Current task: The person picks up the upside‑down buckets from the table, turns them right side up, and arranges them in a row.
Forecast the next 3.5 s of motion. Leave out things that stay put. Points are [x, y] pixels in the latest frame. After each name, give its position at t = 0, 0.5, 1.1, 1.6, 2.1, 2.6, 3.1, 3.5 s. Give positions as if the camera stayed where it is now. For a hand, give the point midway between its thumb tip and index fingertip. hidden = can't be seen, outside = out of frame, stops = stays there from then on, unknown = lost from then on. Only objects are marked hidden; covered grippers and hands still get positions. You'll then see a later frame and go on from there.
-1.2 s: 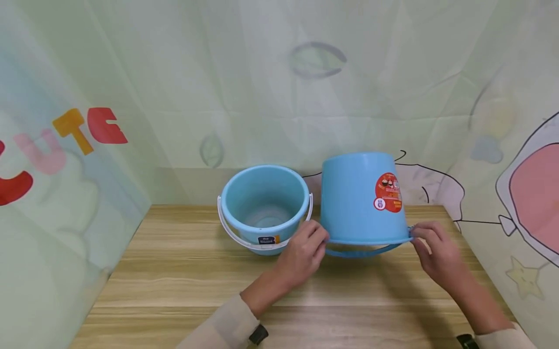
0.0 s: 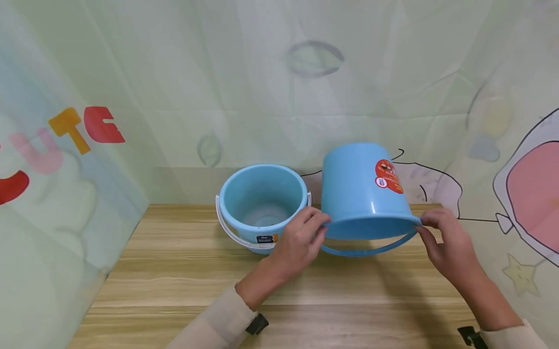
blue bucket with blue handle and red sticker: [366, 193] [367, 202] [368, 209] [368, 212] [367, 218] [367, 223] [368, 228] [370, 228]
left hand: [318, 223] [318, 218] [320, 214] [319, 209] [320, 207] [321, 205] [321, 203] [320, 199]
right hand: [405, 222] [404, 219] [406, 215] [407, 214] [405, 211] [404, 206] [402, 204] [397, 200]

